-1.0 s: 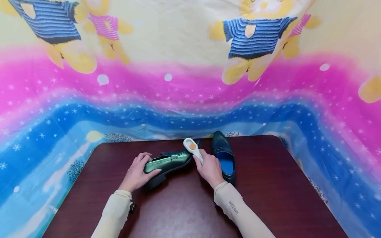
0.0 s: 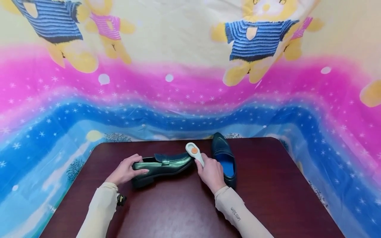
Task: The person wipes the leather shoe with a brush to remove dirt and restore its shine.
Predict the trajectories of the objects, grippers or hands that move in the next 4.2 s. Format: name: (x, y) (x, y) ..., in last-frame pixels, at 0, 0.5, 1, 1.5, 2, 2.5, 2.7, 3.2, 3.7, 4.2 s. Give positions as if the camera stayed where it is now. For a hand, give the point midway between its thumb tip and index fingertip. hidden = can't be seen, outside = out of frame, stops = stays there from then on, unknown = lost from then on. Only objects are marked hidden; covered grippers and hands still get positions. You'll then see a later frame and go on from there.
white shoe brush with orange button: (196, 155) (194, 156) (197, 154) (183, 165) (196, 154) (189, 155) (184, 161) (199, 149) (181, 160) (189, 159)
left hand: (146, 170) (151, 167) (150, 163) (150, 160) (149, 159) (149, 160) (149, 161) (149, 161) (151, 166) (151, 169)
right hand: (199, 157) (196, 162) (199, 159) (188, 168) (198, 160) (193, 161) (188, 165) (202, 153) (185, 166) (192, 166)

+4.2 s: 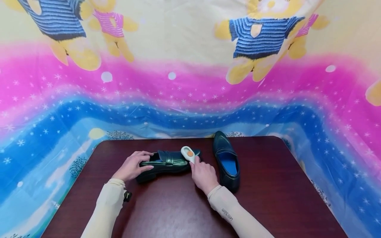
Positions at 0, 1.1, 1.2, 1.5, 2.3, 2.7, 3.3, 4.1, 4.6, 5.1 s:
dark green leather loafer: (167, 163) (167, 165) (168, 165) (169, 166) (169, 166) (169, 165) (167, 166) (173, 156) stops
white shoe brush with orange button: (192, 157) (180, 162) (185, 161) (199, 158) (178, 158) (200, 154) (196, 152) (194, 148) (199, 146) (172, 150)
left hand: (154, 167) (150, 174) (151, 174) (150, 175) (151, 177) (152, 176) (149, 161) (154, 157) (155, 157) (156, 164)
right hand: (195, 165) (185, 168) (190, 167) (202, 164) (182, 162) (203, 160) (200, 159) (197, 153) (201, 151) (176, 156)

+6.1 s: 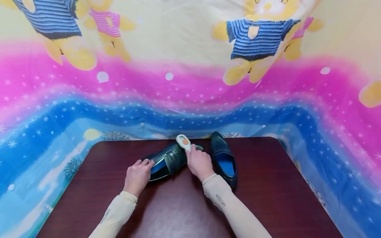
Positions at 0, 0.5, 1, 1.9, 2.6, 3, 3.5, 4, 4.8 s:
white shoe brush with orange button: (187, 145) (177, 150) (198, 146) (197, 147) (198, 147) (188, 150) (174, 159) (172, 160) (169, 160)
left hand: (154, 165) (154, 169) (154, 170) (154, 168) (152, 171) (147, 176) (150, 175) (149, 167) (150, 160)
right hand: (191, 152) (182, 154) (200, 153) (199, 155) (200, 155) (192, 157) (180, 166) (177, 167) (175, 166)

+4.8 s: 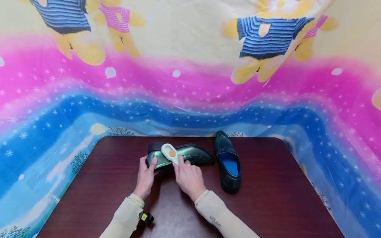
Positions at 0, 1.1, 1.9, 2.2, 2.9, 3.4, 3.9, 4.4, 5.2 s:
white shoe brush with orange button: (173, 157) (166, 163) (199, 153) (180, 152) (197, 149) (188, 151) (183, 154) (202, 148) (162, 155)
right hand: (179, 164) (173, 170) (202, 160) (184, 159) (200, 156) (191, 158) (188, 161) (205, 155) (168, 161)

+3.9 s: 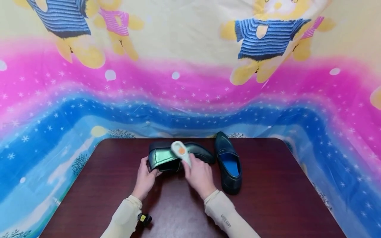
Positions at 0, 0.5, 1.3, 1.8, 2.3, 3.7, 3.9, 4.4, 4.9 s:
white shoe brush with orange button: (183, 155) (202, 149) (162, 156) (196, 150) (164, 163) (205, 154) (210, 155) (215, 146) (253, 139)
right hand: (188, 162) (205, 156) (168, 162) (199, 157) (170, 170) (206, 161) (211, 163) (218, 153) (255, 144)

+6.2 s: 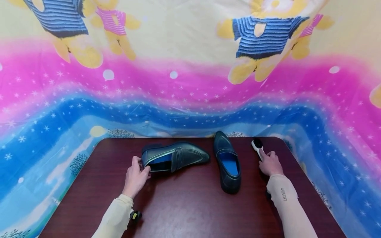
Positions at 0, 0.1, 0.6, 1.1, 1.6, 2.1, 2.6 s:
dark green leather loafer: (174, 157) (174, 158) (174, 157) (173, 161) (180, 160) (194, 160) (201, 160)
left hand: (147, 164) (147, 164) (150, 158) (155, 165) (173, 172) (192, 172) (204, 175)
right hand: (263, 156) (263, 156) (256, 146) (206, 155) (211, 153) (238, 150) (236, 151)

